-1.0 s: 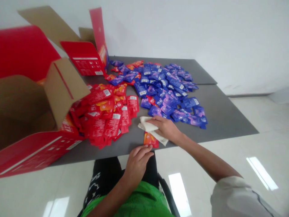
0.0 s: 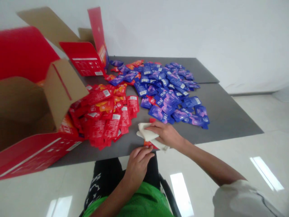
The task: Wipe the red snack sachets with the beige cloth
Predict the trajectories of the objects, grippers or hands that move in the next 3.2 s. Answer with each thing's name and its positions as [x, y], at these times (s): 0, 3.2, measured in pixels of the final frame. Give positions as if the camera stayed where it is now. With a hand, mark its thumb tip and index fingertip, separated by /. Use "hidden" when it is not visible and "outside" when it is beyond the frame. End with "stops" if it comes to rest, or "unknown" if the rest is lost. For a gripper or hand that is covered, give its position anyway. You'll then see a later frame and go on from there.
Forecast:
beige cloth: [150, 135] [181, 135]
left hand: [149, 155]/[155, 154] [141, 112]/[142, 115]
right hand: [152, 134]/[145, 129] [182, 133]/[178, 129]

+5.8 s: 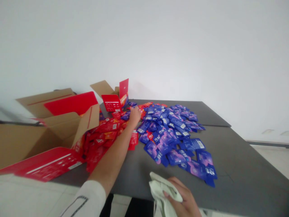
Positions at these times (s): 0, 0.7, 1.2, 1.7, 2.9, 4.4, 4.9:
beige cloth: [163, 194] [169, 212] [167, 203] [134, 173] [141, 162] [134, 170] [141, 160]
red snack sachet: [141, 113] [135, 174] [134, 171] [127, 179] [130, 173] [126, 178] [130, 174]
left hand: [142, 110]/[141, 109] [136, 160]/[136, 163] [131, 189]/[136, 173] [121, 204]/[128, 194] [125, 195]/[131, 189] stops
right hand: [165, 192]/[162, 192] [165, 202]/[165, 203] [165, 192]/[164, 191] [138, 173]/[134, 164] [142, 168]/[137, 157] [138, 173]/[132, 163] [143, 167]/[138, 156]

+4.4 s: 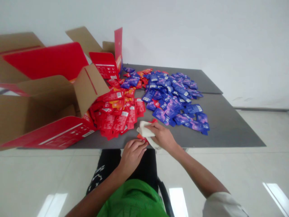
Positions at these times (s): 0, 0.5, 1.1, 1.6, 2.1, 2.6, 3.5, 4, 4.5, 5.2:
beige cloth: [148, 132] [153, 124] [144, 138] [144, 136] [149, 129] [151, 126] [151, 126] [151, 126] [152, 126] [162, 125]
red snack sachet: [142, 137] [146, 134] [151, 126] [151, 125] [143, 137] [144, 136] [144, 136] [145, 135] [145, 135] [148, 132]
right hand: [152, 134]/[145, 127] [155, 128]/[149, 121] [150, 135]/[144, 128] [150, 135]/[144, 128] [153, 131]/[147, 125] [154, 128]/[148, 121] [153, 127]/[148, 120] [154, 127]/[149, 120] [154, 127]/[150, 120] [165, 123]/[161, 115]

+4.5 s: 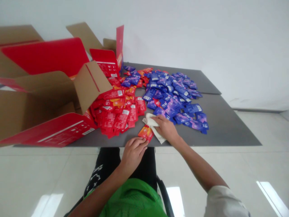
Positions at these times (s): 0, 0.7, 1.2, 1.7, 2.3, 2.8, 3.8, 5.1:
beige cloth: [153, 124] [163, 123] [177, 139] [177, 138] [167, 130] [153, 124] [147, 135] [146, 134]
red snack sachet: [146, 133] [149, 130] [156, 125] [157, 121] [151, 130] [149, 133] [151, 122] [151, 121]
left hand: [146, 146]/[150, 142] [150, 146]/[150, 142] [158, 127]/[155, 120] [162, 124]/[160, 124] [153, 154]/[156, 148] [148, 151]/[153, 147] [149, 149]/[153, 146] [148, 148]/[153, 147]
right hand: [155, 125]/[151, 119] [167, 122]/[162, 114] [181, 135]/[179, 132] [181, 136]/[178, 132] [171, 131]/[166, 124] [156, 125]/[149, 118] [154, 130]/[146, 125] [152, 131]/[144, 125]

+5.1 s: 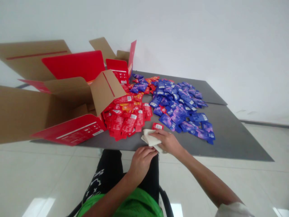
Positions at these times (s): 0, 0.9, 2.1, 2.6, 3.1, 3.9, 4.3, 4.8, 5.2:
beige cloth: [152, 139] [153, 137] [158, 126] [158, 124] [156, 131] [185, 138] [185, 139] [184, 142] [183, 139]
red snack sachet: [157, 127] [156, 127] [155, 137] [155, 136] [154, 139] [157, 129] [160, 125] [139, 94] hidden
left hand: [153, 154]/[158, 153] [154, 153]/[159, 152] [153, 154]/[158, 153] [153, 154]/[158, 153] [153, 154]/[158, 153] [163, 139]/[158, 133] [156, 130]/[156, 132] [141, 97]/[144, 91] [135, 92]/[132, 89]
right hand: [158, 137]/[150, 130] [158, 136]/[150, 130] [162, 126]/[156, 120] [161, 124]/[156, 119] [159, 130]/[153, 125] [187, 135]/[187, 131] [188, 136]/[186, 131] [187, 138]/[184, 133] [185, 139]/[181, 134]

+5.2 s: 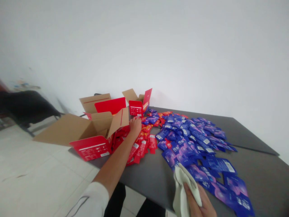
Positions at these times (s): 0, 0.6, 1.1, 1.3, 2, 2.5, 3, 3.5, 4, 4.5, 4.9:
beige cloth: [184, 189] [185, 193] [180, 210] [180, 207] [180, 208] [182, 208] outside outside outside [184, 216] [178, 186]
red snack sachet: [168, 143] [168, 143] [168, 143] [169, 144] [172, 147] [162, 164] [155, 175] [153, 171] [145, 172] [152, 179] [152, 180]
left hand: [143, 124]/[141, 121] [146, 136]/[149, 132] [164, 145]/[163, 144] [170, 142]/[164, 140] [166, 137]/[167, 137] [155, 148]/[153, 147] [142, 172]/[141, 175] [144, 174]/[142, 178] [136, 179]/[135, 183] [140, 194]/[139, 208] [141, 206]/[148, 200]
right hand: [186, 188]/[185, 180] [186, 187]/[184, 179] [180, 200]/[178, 200] [180, 198]/[178, 202] [180, 197]/[177, 197] [181, 197]/[178, 193] [183, 207]/[182, 206] [183, 204]/[181, 201] [182, 202]/[180, 200] [182, 200]/[181, 200] [177, 178]/[177, 176]

